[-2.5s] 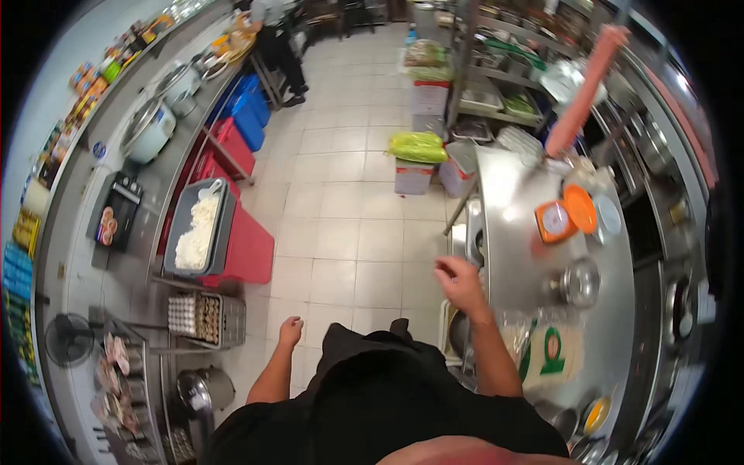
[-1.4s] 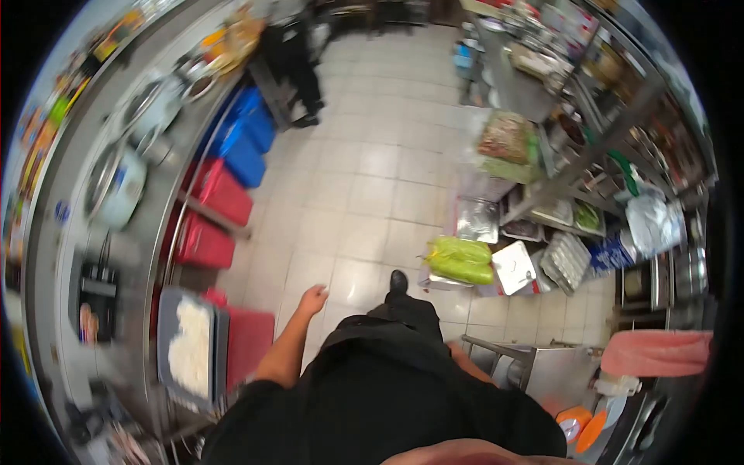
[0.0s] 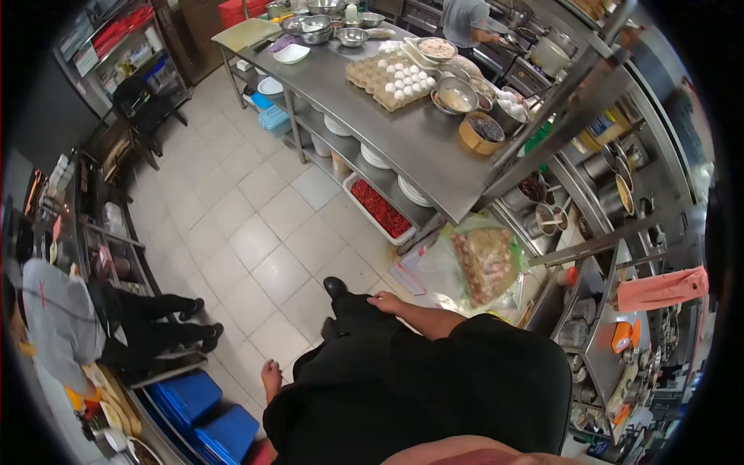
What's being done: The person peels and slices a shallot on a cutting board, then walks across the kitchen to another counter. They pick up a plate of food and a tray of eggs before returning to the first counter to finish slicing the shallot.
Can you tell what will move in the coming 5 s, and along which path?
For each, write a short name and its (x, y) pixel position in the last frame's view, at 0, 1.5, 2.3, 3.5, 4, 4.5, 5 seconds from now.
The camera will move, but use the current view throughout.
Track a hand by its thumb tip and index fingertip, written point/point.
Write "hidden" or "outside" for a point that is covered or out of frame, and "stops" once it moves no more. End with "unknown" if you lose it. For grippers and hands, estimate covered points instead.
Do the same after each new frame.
left hand: (277, 361)/(273, 359) (186, 233)/(186, 238) (196, 218)/(196, 225) (183, 264)/(187, 271) (143, 225)/(146, 232) (145, 235)/(149, 241) (108, 246)/(110, 249)
right hand: (368, 300)/(374, 299) (267, 168)/(269, 175) (268, 159)/(272, 161) (209, 170)/(214, 170) (173, 157)/(176, 156) (151, 170)/(154, 170) (115, 181)/(117, 180)

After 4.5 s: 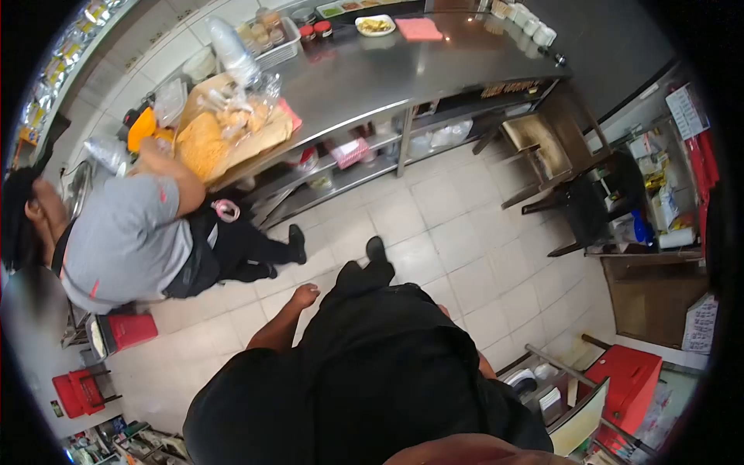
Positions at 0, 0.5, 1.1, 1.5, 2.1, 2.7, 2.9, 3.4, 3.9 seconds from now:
small piece of yellow food: hidden hidden hidden hidden (372, 6) (380, 20) (382, 19) (385, 17) (378, 45)
left hand: (319, 295)/(317, 291) (331, 200)/(330, 199) (327, 199)/(322, 198) (356, 212)/(350, 216) (355, 197)/(348, 203) (357, 209)/(349, 215) (358, 211)/(351, 216) (362, 205)/(357, 211) (360, 214)/(354, 220)
right hand: (426, 311)/(429, 309) (455, 210)/(457, 212) (394, 12)/(394, 13) (366, 18)/(368, 17) (371, 10)/(368, 9) (383, 21)/(379, 19) (385, 20)/(381, 19) (389, 16)/(384, 16) (383, 44)/(373, 42)

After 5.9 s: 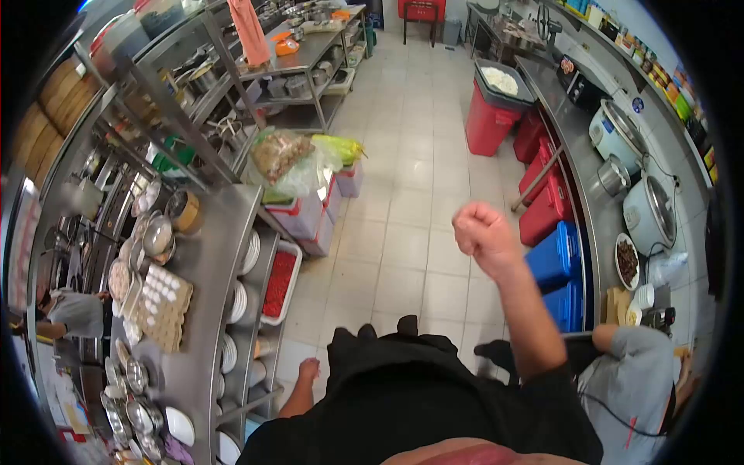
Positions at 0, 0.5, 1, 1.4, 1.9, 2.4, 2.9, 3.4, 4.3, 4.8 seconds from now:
left hand: (317, 359)/(320, 365) (325, 241)/(325, 244) (362, 156)/(360, 160) (348, 127)/(346, 131) (350, 94)/(348, 97) (350, 73)/(349, 77) (348, 57)/(348, 61) (348, 51)/(346, 53) (362, 63)/(362, 68) (347, 69)/(346, 74)
right hand: (461, 219)/(464, 228) (468, 312)/(471, 315) (458, 118)/(459, 118) (453, 154)/(455, 157) (432, 106)/(433, 105) (401, 53)/(401, 55) (415, 84)/(417, 86) (405, 62)/(405, 64) (359, 47)/(359, 49) (354, 51)/(355, 53)

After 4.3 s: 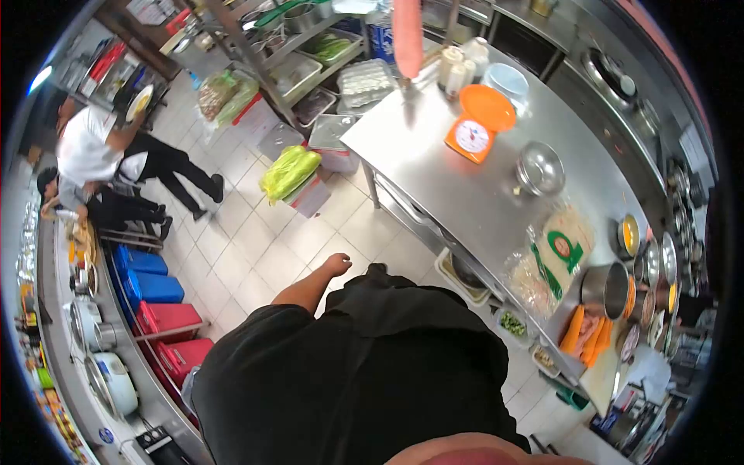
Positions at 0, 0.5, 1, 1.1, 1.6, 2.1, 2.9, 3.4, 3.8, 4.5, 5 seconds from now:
left hand: (351, 264)/(349, 260) (340, 221)/(340, 218) (320, 238)/(319, 236) (319, 238)/(319, 236) (329, 231)/(328, 229) (356, 246)/(356, 242) (350, 312)/(347, 305) (340, 309)/(336, 303) (320, 282)/(318, 278) (337, 264)/(337, 259) (286, 350)/(285, 349)
right hand: (462, 320)/(461, 319) (441, 294)/(441, 295) (433, 286)/(434, 288) (432, 285)/(433, 288) (433, 296)/(435, 299) (435, 341)/(439, 339) (462, 326)/(464, 319) (444, 284)/(445, 280) (446, 323)/(449, 326) (436, 333)/(439, 336) (420, 322)/(422, 325)

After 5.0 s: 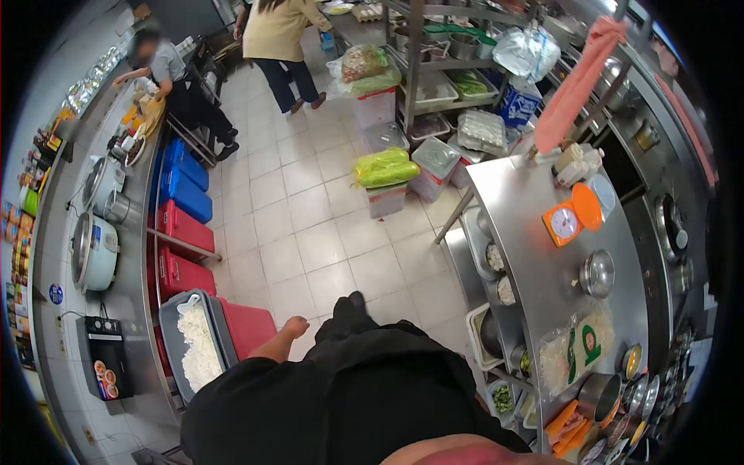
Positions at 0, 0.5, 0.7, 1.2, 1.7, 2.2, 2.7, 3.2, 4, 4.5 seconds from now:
left hand: (311, 324)/(308, 323) (282, 265)/(281, 262) (270, 253)/(270, 253) (253, 225)/(252, 226) (255, 158)/(255, 161) (250, 98)/(251, 100) (257, 97)/(257, 100) (275, 61)/(274, 65) (278, 57)/(277, 61) (275, 71)/(273, 75)
right hand: (444, 357)/(443, 361) (404, 300)/(403, 303) (386, 278)/(387, 280) (368, 200)/(370, 199) (306, 95)/(308, 96) (308, 61)/(311, 63) (332, 17)/(335, 19) outside/(345, 2) (344, 9)/(342, 12) (338, 13)/(338, 18)

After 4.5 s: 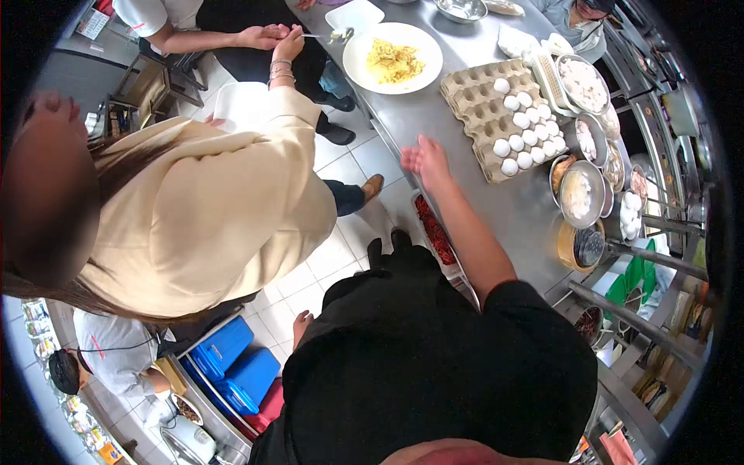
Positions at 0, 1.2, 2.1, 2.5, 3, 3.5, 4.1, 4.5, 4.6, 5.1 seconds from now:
left hand: (312, 315)/(308, 311) (294, 291)/(293, 285) (315, 296)/(310, 291) (310, 306)/(304, 301) (323, 296)/(318, 292) (308, 267)/(307, 261) (318, 276)/(316, 271) (317, 265)/(314, 260) (318, 265)/(315, 259) (316, 280)/(313, 274)
right hand: (421, 135)/(415, 139) (502, 290)/(502, 278) (579, 22)/(577, 19) (520, 12)/(525, 8) (527, 46)/(527, 43) (524, 182)/(534, 177) (509, 175)/(521, 166) (507, 182)/(527, 172) (507, 181)/(527, 171) (530, 170)/(558, 161)

